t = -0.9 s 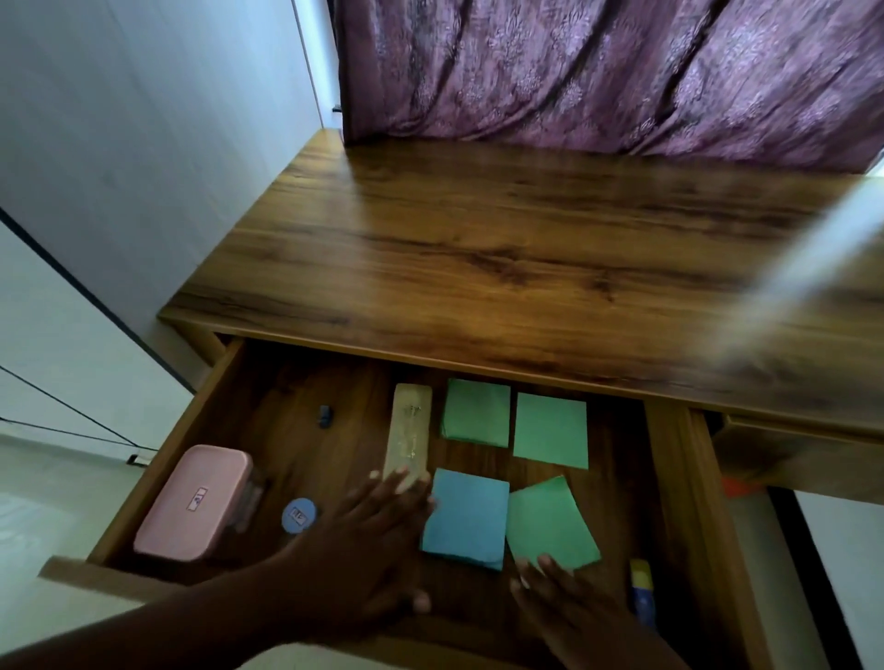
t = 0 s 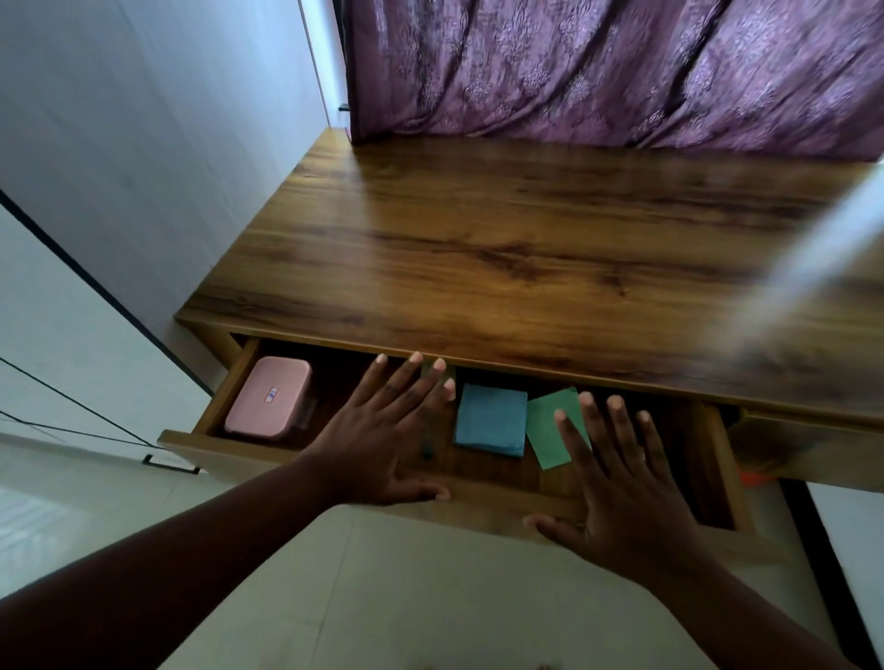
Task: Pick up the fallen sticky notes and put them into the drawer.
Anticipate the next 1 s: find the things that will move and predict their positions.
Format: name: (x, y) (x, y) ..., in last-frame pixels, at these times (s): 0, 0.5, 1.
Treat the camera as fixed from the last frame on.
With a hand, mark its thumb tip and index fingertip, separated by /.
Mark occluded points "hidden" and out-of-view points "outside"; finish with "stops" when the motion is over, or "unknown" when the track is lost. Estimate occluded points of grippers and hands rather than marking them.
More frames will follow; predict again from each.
wooden desk drawer: (467, 470) (482, 407) (495, 391)
left hand: (449, 490)/(447, 382) (461, 388)/(452, 301) (460, 371)/(453, 314)
right hand: (531, 517)/(564, 417) (535, 406)/(561, 345) (541, 385)/(558, 343)

